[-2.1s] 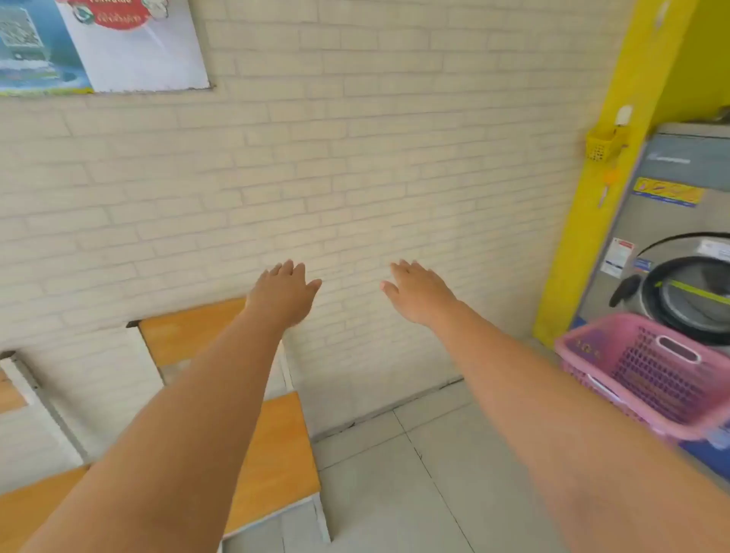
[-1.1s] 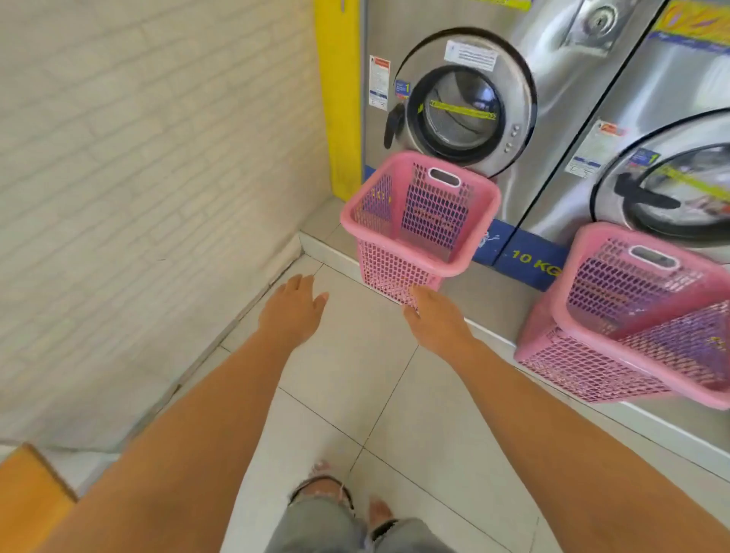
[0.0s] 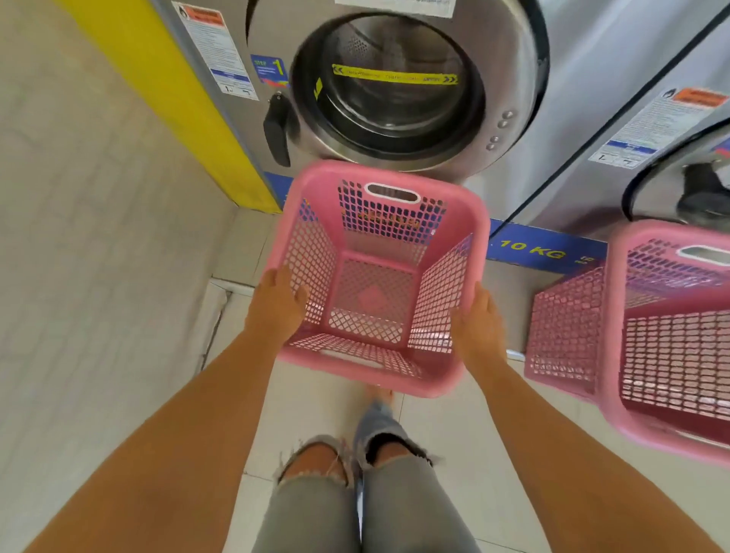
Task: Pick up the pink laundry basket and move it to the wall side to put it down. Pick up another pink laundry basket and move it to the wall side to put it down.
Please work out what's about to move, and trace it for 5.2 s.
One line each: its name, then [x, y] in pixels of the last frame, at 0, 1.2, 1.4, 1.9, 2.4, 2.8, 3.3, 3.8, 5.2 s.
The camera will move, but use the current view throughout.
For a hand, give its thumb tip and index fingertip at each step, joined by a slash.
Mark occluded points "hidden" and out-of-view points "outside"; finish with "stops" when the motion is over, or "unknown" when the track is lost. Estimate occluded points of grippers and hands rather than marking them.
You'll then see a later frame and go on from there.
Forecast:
pink square laundry basket: [376, 279] [351, 307] [330, 326] [256, 414] [211, 518] [208, 534] [209, 526] [216, 517] [155, 505]
left hand: [302, 289]/[285, 271] [245, 295]/[245, 260] [207, 339]/[202, 302] outside/[51, 521] outside outside outside outside outside
right hand: [458, 312]/[477, 289] [438, 298]/[432, 255] [409, 303]/[397, 260] [286, 401]/[250, 367] [165, 525]/[113, 510] [145, 548]/[92, 544] [151, 534]/[109, 534] [152, 533]/[113, 529] outside

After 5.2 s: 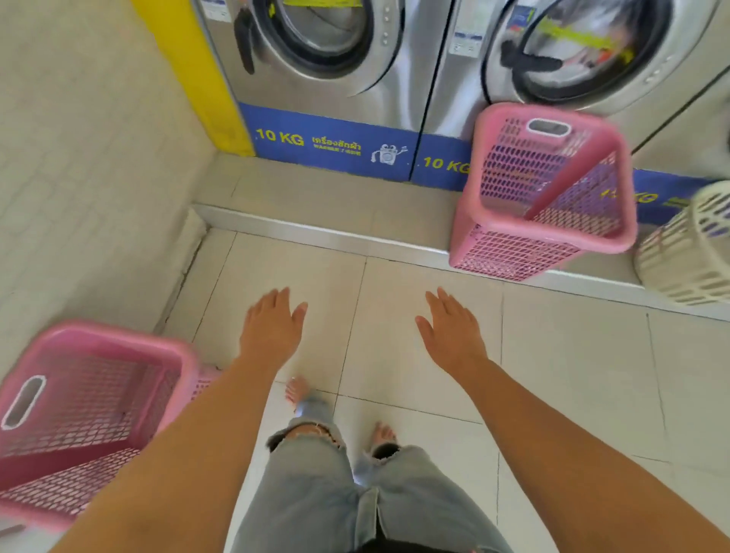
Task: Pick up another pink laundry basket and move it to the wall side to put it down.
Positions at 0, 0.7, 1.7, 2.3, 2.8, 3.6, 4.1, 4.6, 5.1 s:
pink square laundry basket: [542, 192] [542, 192] [521, 202] [524, 210] [482, 226] [247, 353] outside outside [26, 427]
left hand: [301, 305]/[285, 290] [484, 201]/[469, 189] [484, 170]/[476, 149] [472, 176]/[475, 151] [414, 216]/[409, 185] outside/[30, 525] outside outside outside
right hand: [422, 316]/[431, 291] [592, 242]/[605, 233] [605, 188]/[614, 169] [619, 193]/[617, 169] [580, 192]/[571, 163] [336, 241]/[298, 206] [66, 301]/outside [20, 315]/outside [64, 329]/[27, 325]

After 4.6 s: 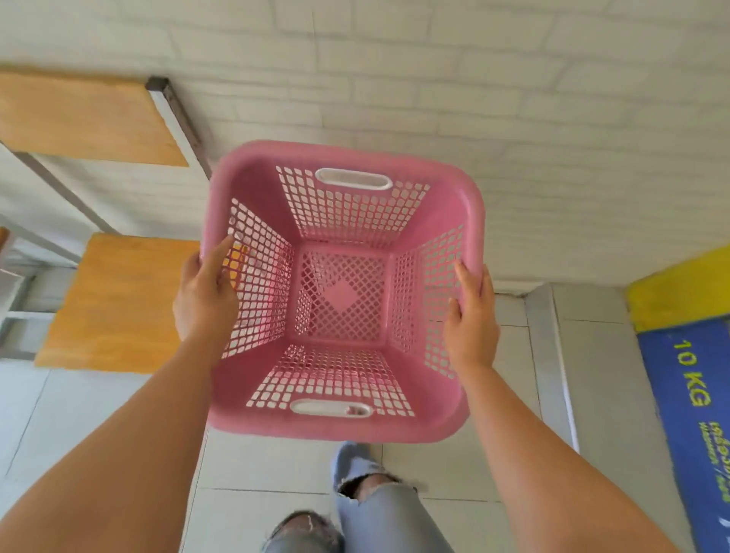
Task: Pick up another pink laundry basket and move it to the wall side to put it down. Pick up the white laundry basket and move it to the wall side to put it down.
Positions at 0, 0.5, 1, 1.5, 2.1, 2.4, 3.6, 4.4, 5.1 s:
left hand: [220, 276]/[228, 238] [250, 279]/[259, 263] [266, 301]/[273, 281] [296, 316]/[285, 295] [330, 386]/[332, 348] [404, 471]/[412, 430] outside unknown
right hand: [457, 299]/[457, 262] [431, 292]/[429, 264] [417, 314]/[416, 283] [403, 334]/[413, 314] [442, 500]/[473, 475] outside outside unknown

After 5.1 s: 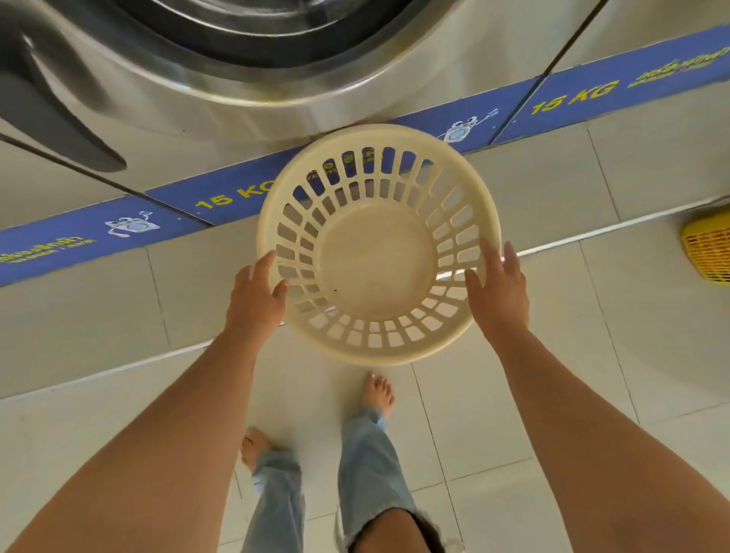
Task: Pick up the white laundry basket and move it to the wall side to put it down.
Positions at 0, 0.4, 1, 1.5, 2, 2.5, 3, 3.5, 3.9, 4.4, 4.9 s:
white round laundry basket: [378, 247] [378, 248] [329, 315] [129, 467] outside outside outside outside outside outside outside
left hand: [284, 280]/[271, 252] [273, 264]/[273, 228] [195, 344]/[195, 300] outside outside outside outside outside outside outside outside
right hand: [473, 270]/[486, 235] [484, 243]/[480, 211] [442, 304]/[428, 266] [212, 451]/[176, 405] outside outside outside outside outside outside outside

